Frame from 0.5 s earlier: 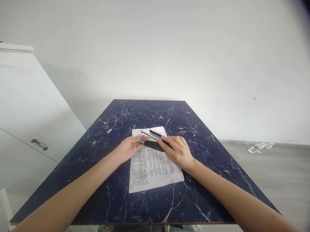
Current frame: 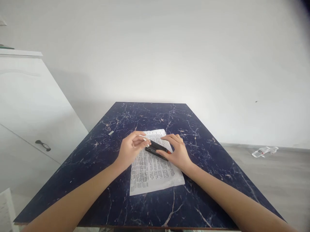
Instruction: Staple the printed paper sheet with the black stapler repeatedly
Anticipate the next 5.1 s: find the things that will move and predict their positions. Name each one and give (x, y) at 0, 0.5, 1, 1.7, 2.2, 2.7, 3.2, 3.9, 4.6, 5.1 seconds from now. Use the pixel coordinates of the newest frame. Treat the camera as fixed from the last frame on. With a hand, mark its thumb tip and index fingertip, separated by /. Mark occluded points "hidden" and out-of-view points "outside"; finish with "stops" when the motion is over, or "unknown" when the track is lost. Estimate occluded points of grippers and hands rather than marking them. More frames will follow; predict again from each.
small silver staple strip: (111, 133) (111, 133) (117, 132) (125, 130) (140, 138) (140, 139) (138, 135) hidden hidden hidden
small silver staple strip: (145, 139) (169, 135) (183, 132) (185, 130) (188, 129) stops
left hand: (149, 142)/(147, 138) (158, 156)/(157, 147) (110, 131)/(110, 128) (123, 132)/(125, 131) (141, 141)/(142, 141) (140, 139)/(142, 141) (140, 135)/(139, 137) (146, 143)/(146, 144) stops
right hand: (157, 151)/(159, 142) (162, 154)/(158, 154) (187, 133)/(187, 134) (188, 129)/(183, 128) (160, 162)/(155, 144) (162, 156)/(155, 144) (160, 162)/(154, 145) (161, 160)/(154, 148) stops

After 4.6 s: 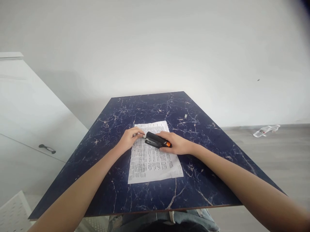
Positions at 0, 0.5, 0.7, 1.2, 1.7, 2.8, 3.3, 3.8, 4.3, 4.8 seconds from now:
black stapler with orange button: (157, 140) (158, 140) (158, 141) (158, 141) (158, 140) (159, 139) (161, 140) (171, 126) (180, 133) (182, 134)
left hand: (144, 134)/(145, 136) (144, 134)/(145, 135) (144, 135)/(145, 136) (144, 135)/(145, 136) (143, 137)/(144, 135) (142, 126)/(150, 127) (152, 128)/(160, 128) (144, 133)/(139, 129) (140, 127)/(139, 124) (140, 127)/(139, 123)
right hand: (161, 150)/(153, 139) (161, 150)/(154, 139) (161, 150)/(154, 139) (161, 150)/(154, 139) (162, 149)/(154, 139) (155, 141)/(154, 136) (160, 129)/(154, 134) (170, 126)/(168, 122) (178, 137)/(174, 133) (159, 144)/(155, 137)

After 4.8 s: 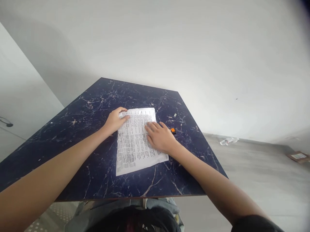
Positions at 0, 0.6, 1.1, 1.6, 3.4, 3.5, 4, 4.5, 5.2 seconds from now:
black stapler with orange button: (170, 131) (174, 130) (144, 131) (180, 142) (106, 127) (120, 128) (148, 129) (144, 129) (143, 128)
printed paper sheet: (139, 140) (140, 142) (141, 145) (176, 155) (101, 143) (116, 144) (139, 146) stops
right hand: (146, 137)/(143, 129) (175, 133)/(176, 132) (145, 137)/(145, 132) (187, 139)/(182, 135) (106, 133)/(106, 130) (121, 134)/(119, 131) (148, 131)/(146, 125) (156, 125)/(148, 118) (147, 131)/(142, 125)

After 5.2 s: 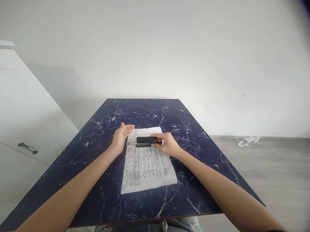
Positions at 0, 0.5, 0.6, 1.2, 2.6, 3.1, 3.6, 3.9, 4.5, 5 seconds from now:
black stapler with orange button: (149, 141) (155, 132) (151, 139) (150, 144) stops
small silver staple strip: hidden hidden (113, 120) (154, 140) (173, 123) stops
small silver staple strip: (113, 119) (113, 119) (113, 119) (113, 119) hidden (133, 138) (133, 139) (133, 140) (128, 129) (135, 138)
left hand: (124, 122)/(134, 127) (124, 126)/(126, 123) (120, 120)/(120, 117) (151, 141)/(146, 136) (129, 129)/(132, 128) (136, 141)/(138, 138) (136, 142)/(139, 141) (135, 143)/(138, 141) (128, 131)/(130, 130) (134, 140)/(136, 137)
right hand: (153, 144)/(148, 139) (157, 137)/(153, 131) (154, 142)/(152, 137) (155, 141)/(153, 140) (165, 132)/(162, 131) (149, 144)/(146, 138) stops

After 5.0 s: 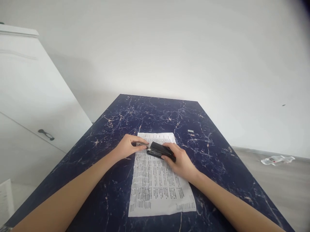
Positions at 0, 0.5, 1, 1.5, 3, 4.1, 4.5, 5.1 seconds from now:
black stapler with orange button: (161, 151) (161, 152) (161, 151) (163, 153) (178, 158) (188, 140) (163, 155) (210, 170)
printed paper sheet: (159, 172) (159, 172) (159, 172) (159, 172) (154, 165) (153, 171) (156, 175) (199, 181)
left hand: (146, 147)/(148, 144) (147, 151)/(149, 148) (144, 150)/(149, 148) (143, 150)/(150, 144) (142, 138)/(142, 134) (144, 140)/(146, 134) (142, 137)/(144, 128) (138, 133)/(140, 130)
right hand: (165, 156)/(162, 148) (164, 155)/(162, 148) (165, 156)/(162, 148) (166, 156)/(163, 149) (176, 162)/(172, 151) (186, 147)/(192, 151) (166, 160)/(174, 163) (213, 143)/(207, 147)

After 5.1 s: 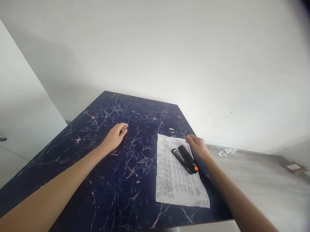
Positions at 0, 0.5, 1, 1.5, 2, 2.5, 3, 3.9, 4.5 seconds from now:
black stapler with orange button: (186, 159) (162, 152) (114, 141) (140, 151) (152, 153) (148, 143) (148, 143) (150, 142) (149, 141)
printed paper sheet: (178, 169) (154, 165) (103, 156) (130, 163) (142, 166) stops
left hand: (126, 130)/(128, 128) (110, 121)/(115, 119) (81, 119)/(88, 114) (108, 126)/(115, 126) (135, 157)/(139, 141) (137, 156)/(140, 139) (124, 126)/(134, 130) (122, 126)/(125, 126) (143, 150)/(154, 145)
right hand: (188, 138)/(184, 142) (143, 134)/(146, 124) (99, 124)/(103, 116) (127, 138)/(119, 136) (146, 151)/(149, 146) (149, 144)/(144, 135) (155, 143)/(150, 136) (152, 146)/(151, 142) (141, 156)/(137, 156)

